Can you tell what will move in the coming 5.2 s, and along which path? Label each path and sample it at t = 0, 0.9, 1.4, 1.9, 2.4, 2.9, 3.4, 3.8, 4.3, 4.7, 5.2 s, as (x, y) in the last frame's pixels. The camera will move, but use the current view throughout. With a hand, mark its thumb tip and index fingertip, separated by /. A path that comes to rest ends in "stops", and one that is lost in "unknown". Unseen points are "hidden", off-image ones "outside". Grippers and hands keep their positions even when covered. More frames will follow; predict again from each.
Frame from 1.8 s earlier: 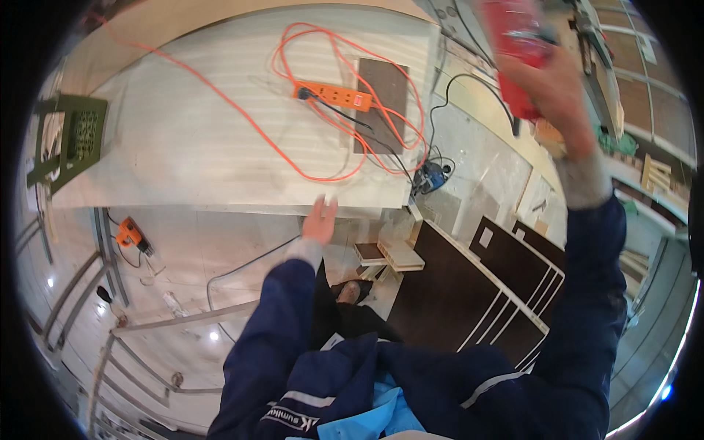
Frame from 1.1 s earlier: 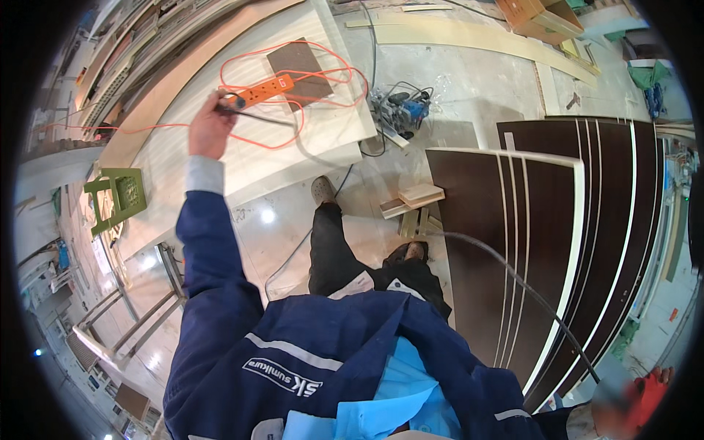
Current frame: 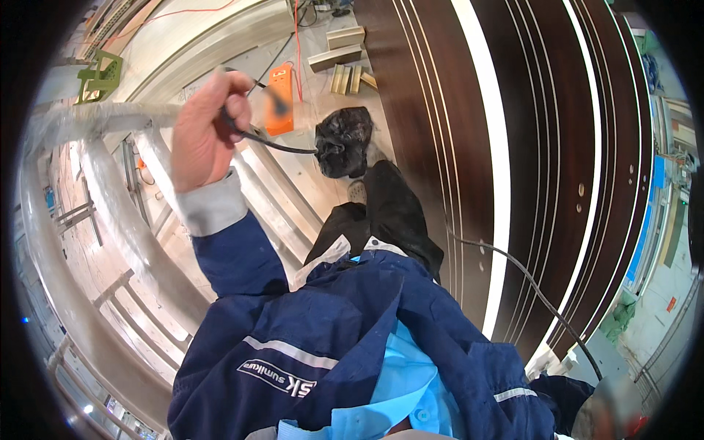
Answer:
red trim router with clear base and black cord: hidden hidden hidden outside outside outside (465, 436) (490, 429) (518, 418) (533, 409) (536, 406)
orange power strip with orange cord: (279, 99) (381, 247) (389, 285) (379, 289) (387, 294) (387, 294) (387, 294) (387, 294) hidden hidden hidden
left hand: (213, 78)/(248, 86) (387, 263)/(391, 270) (386, 309)/(386, 313) (377, 308)/(377, 309) (416, 389)/(416, 382) outside/(444, 439) (465, 439)/(467, 433) (493, 430)/(491, 425) (519, 421)/(522, 412) (535, 411)/(537, 403) (538, 407)/(539, 399)
right hand: (603, 342)/(620, 323) outside unknown

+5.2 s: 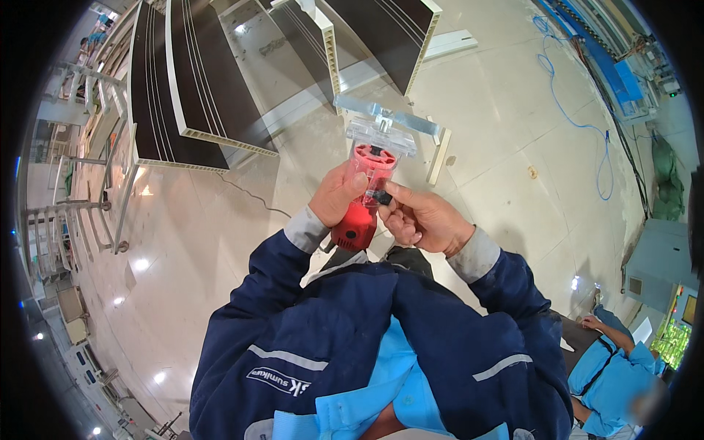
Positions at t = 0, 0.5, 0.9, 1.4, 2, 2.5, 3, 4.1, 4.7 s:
red trim router with clear base and black cord: (365, 187) (329, 176) (312, 176) (306, 176) (302, 173) (311, 170) (311, 170) (309, 186) (309, 185)
left hand: (364, 173)/(381, 166) (319, 147)/(347, 154) (302, 139)/(330, 150) (293, 144)/(324, 151) (292, 157)/(317, 149) (308, 167)/(320, 145) (277, 140)/(320, 117) (278, 164)/(315, 137) (274, 160)/(318, 133)
right hand: (392, 182)/(389, 214) (349, 171)/(355, 184) (325, 167)/(339, 162) (326, 175)/(335, 170) (323, 190)/(329, 184) (318, 213)/(339, 156) (310, 231)/(321, 183) (308, 241)/(324, 201) (309, 241)/(325, 196)

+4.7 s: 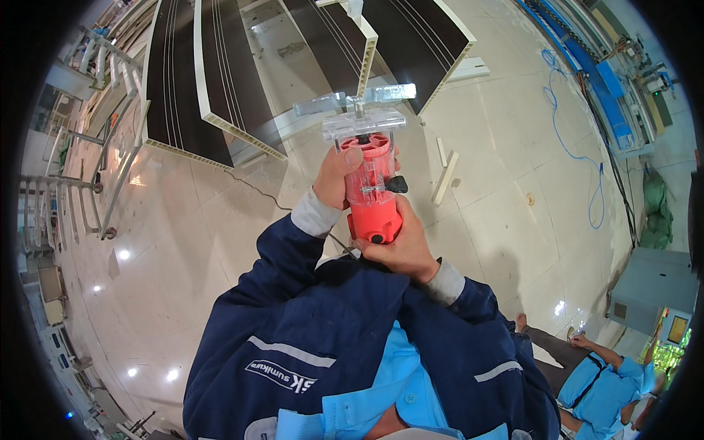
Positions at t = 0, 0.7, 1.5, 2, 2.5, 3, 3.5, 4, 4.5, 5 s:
red trim router with clear base and black cord: (371, 185) (367, 185) (372, 177) (371, 191) (368, 194) (369, 196) (371, 193) (376, 190) (376, 205) (374, 195)
left hand: (354, 152)/(385, 136) (347, 152)/(379, 139) (359, 172)/(384, 157) (359, 168)/(384, 163) (353, 179)/(381, 166) (357, 165)/(384, 165) (362, 156)/(389, 169) (369, 151)/(395, 166) (373, 151)/(403, 182) (368, 144)/(397, 171)
right hand: (359, 243)/(376, 199) (357, 243)/(372, 201) (364, 232)/(376, 200) (391, 188)/(396, 190) (392, 215)/(397, 195) (392, 185)/(390, 194) (390, 188)/(397, 180) (399, 176)/(399, 184) (399, 185)/(410, 172) (406, 186)/(408, 161)

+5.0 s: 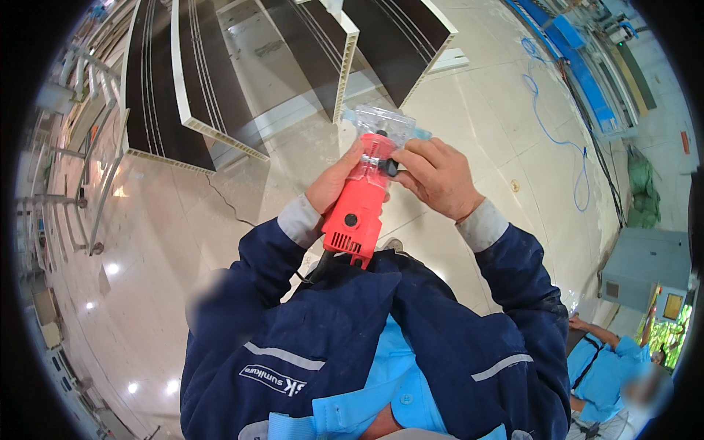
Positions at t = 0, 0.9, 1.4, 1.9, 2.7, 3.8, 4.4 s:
red trim router with clear base and black cord: (363, 191) (332, 209) (307, 335) (190, 331) (159, 318) (209, 324) (187, 301)
orange power strip with orange cord: hidden hidden (163, 161) (163, 161) (163, 161) (161, 167) (178, 179)
left hand: (355, 140)/(385, 166) (341, 211)/(343, 175) (282, 309)/(315, 304) (179, 335)/(178, 305) (136, 302)/(154, 289) (182, 332)/(182, 338) (221, 368)/(220, 369)
right hand: (395, 180)/(396, 155) (380, 196)/(385, 223) (311, 329)/(317, 316) (195, 318)/(209, 335) (154, 327)/(159, 309) (203, 322)/(204, 312) (181, 297)/(181, 292)

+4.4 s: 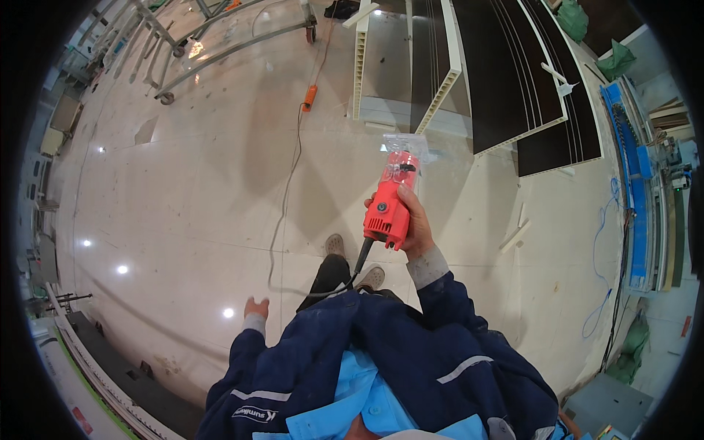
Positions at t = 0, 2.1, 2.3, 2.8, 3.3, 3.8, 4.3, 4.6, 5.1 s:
red trim router with clear base and black cord: (393, 198) (359, 110) (359, 107) (356, 103) (357, 92) (360, 79) (357, 106) stops
left hand: (264, 294)/(255, 293) (363, 101)/(362, 106) (362, 99)/(362, 105) (360, 95)/(362, 100) (361, 84)/(362, 90) (364, 70)/(366, 76) (361, 97)/(363, 103) (360, 100)/(362, 105) (360, 94)/(362, 98)
right hand: (401, 189)/(382, 186) (351, 111)/(361, 109) (352, 108)/(361, 108) (350, 103)/(358, 103) (350, 93)/(359, 92) (352, 80)/(362, 80) (350, 105)/(359, 106) stops

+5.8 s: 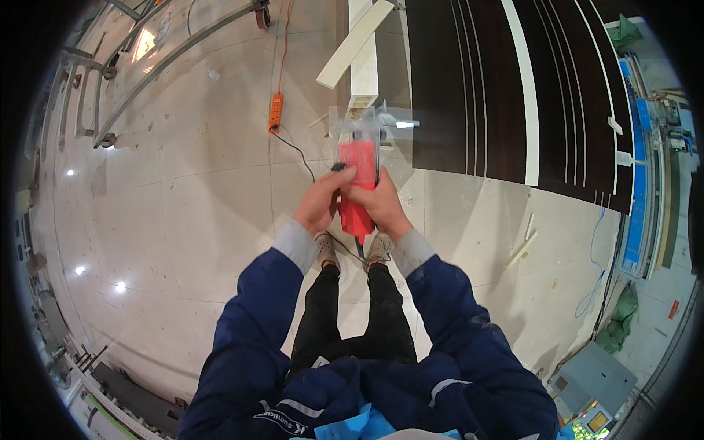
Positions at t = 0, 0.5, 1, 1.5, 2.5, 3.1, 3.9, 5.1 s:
red trim router with clear base and black cord: (357, 180) (351, 230) (346, 188) (348, 172) (355, 165) (361, 165) (351, 176) (347, 165)
left hand: (349, 176)/(357, 174) (350, 222)/(354, 215) (354, 176)/(338, 179) (351, 158)/(350, 162) (358, 145)/(356, 152) (366, 144)/(361, 150) (354, 157)/(354, 161) (352, 145)/(351, 149)
right hand: (347, 189)/(356, 168) (349, 240)/(340, 232) (335, 195)/(340, 186) (337, 179)/(341, 174) (343, 171)/(344, 166) (346, 175)/(352, 165) (340, 182)/(345, 175) (337, 173)/(341, 167)

